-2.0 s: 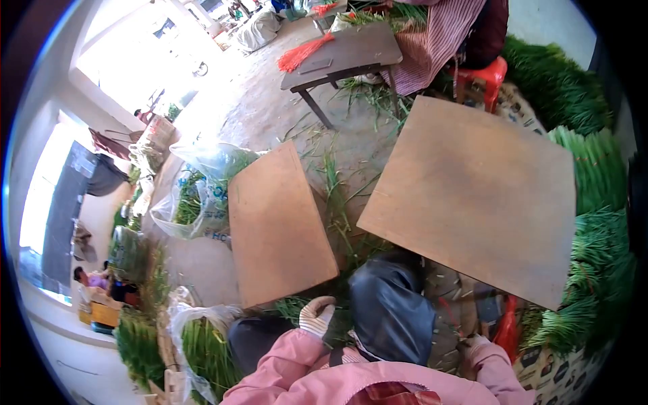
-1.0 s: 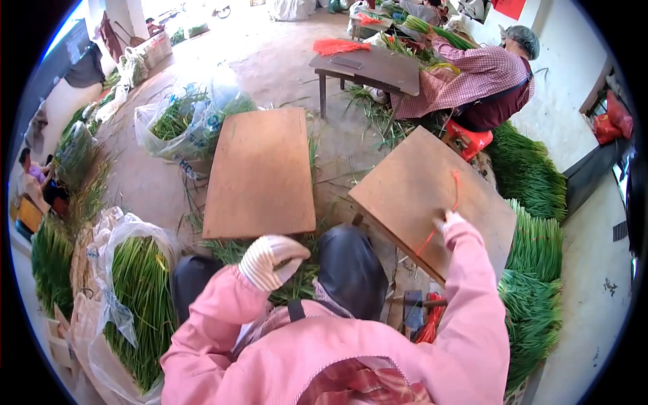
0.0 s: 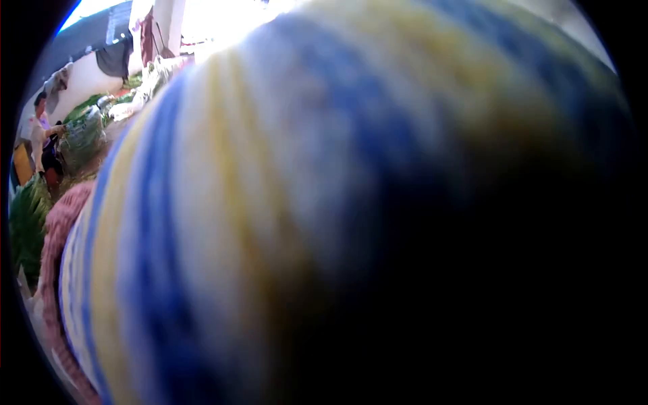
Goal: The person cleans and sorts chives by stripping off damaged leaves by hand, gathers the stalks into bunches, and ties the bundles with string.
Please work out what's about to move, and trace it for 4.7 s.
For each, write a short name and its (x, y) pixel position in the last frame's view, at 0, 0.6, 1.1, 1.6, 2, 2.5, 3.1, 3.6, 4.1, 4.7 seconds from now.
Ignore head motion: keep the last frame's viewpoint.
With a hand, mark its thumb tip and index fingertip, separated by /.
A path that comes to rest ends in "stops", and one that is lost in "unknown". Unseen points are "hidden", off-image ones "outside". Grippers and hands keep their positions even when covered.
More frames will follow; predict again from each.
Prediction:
bunch of green chives: hidden hidden hidden hidden hidden hidden hidden (137, 285) (135, 280) (157, 283)
left hand: (473, 291)/(517, 266) (304, 250)/(318, 241) (266, 366)/(272, 355) (182, 381)/(182, 375) (159, 308)/(130, 278) (164, 310)/(137, 275) (155, 312)/(134, 279) (137, 296)/(124, 280) (135, 296)/(123, 281) (168, 293)/(145, 257)
right hand: (412, 298)/(425, 288) (419, 278)/(437, 271) (259, 262)/(263, 242) (163, 290)/(161, 272) (161, 271)/(172, 260) (175, 274)/(177, 268) (168, 267)/(172, 261) (175, 279)/(179, 273) (157, 262)/(160, 253) (167, 265)/(165, 259)

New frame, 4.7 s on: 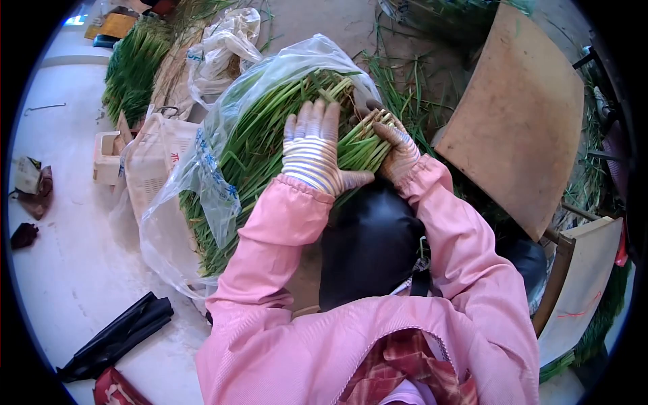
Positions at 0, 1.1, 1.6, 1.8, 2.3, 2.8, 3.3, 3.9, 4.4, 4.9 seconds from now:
bunch of green chives: (349, 154) (611, 307) (530, 220) (533, 219) (572, 201) (570, 163) (573, 169) (591, 212) (568, 199) (574, 228)
left hand: (367, 180)/(333, 105) (553, 380)/(595, 292) (491, 285)/(497, 267) (490, 287)/(497, 263) (516, 264)/(523, 238) (529, 245)/(537, 216) (527, 231)/(532, 205) (513, 280)/(531, 251) (491, 284)/(506, 246) (486, 302)/(500, 270)

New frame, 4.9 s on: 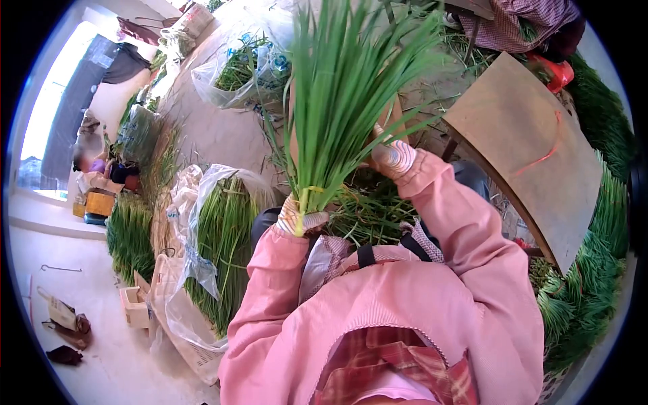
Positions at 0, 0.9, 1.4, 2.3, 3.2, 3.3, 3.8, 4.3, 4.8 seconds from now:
bunch of green chives: (332, 122) (381, 138) (393, 6) (345, 196) (343, 218) (338, 218) (311, 224) (325, 220) (323, 220)
left hand: (323, 211)/(325, 191) (314, 231)/(312, 213) (314, 175)/(295, 129) (336, 162)/(360, 163) (348, 269)/(349, 240) (340, 273)/(346, 244) (304, 249)/(326, 244) (316, 248)/(322, 229) (313, 246)/(324, 227)
right hand: (379, 156)/(342, 125) (446, 121)/(383, 95) outside (349, 211)/(336, 194) (358, 114)/(356, 125) (347, 114)/(351, 124) (360, 100)/(363, 111) (334, 194)/(331, 190) (360, 114)/(357, 109)

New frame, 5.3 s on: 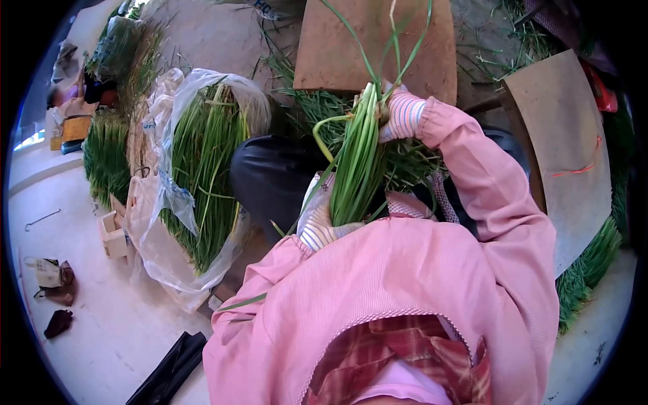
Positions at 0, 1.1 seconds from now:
bunch of green chives: (358, 162) (360, 200)
left hand: (369, 227)/(353, 176) (359, 252)/(350, 202)
right hand: (361, 117)/(365, 112) (371, 170)/(368, 159)

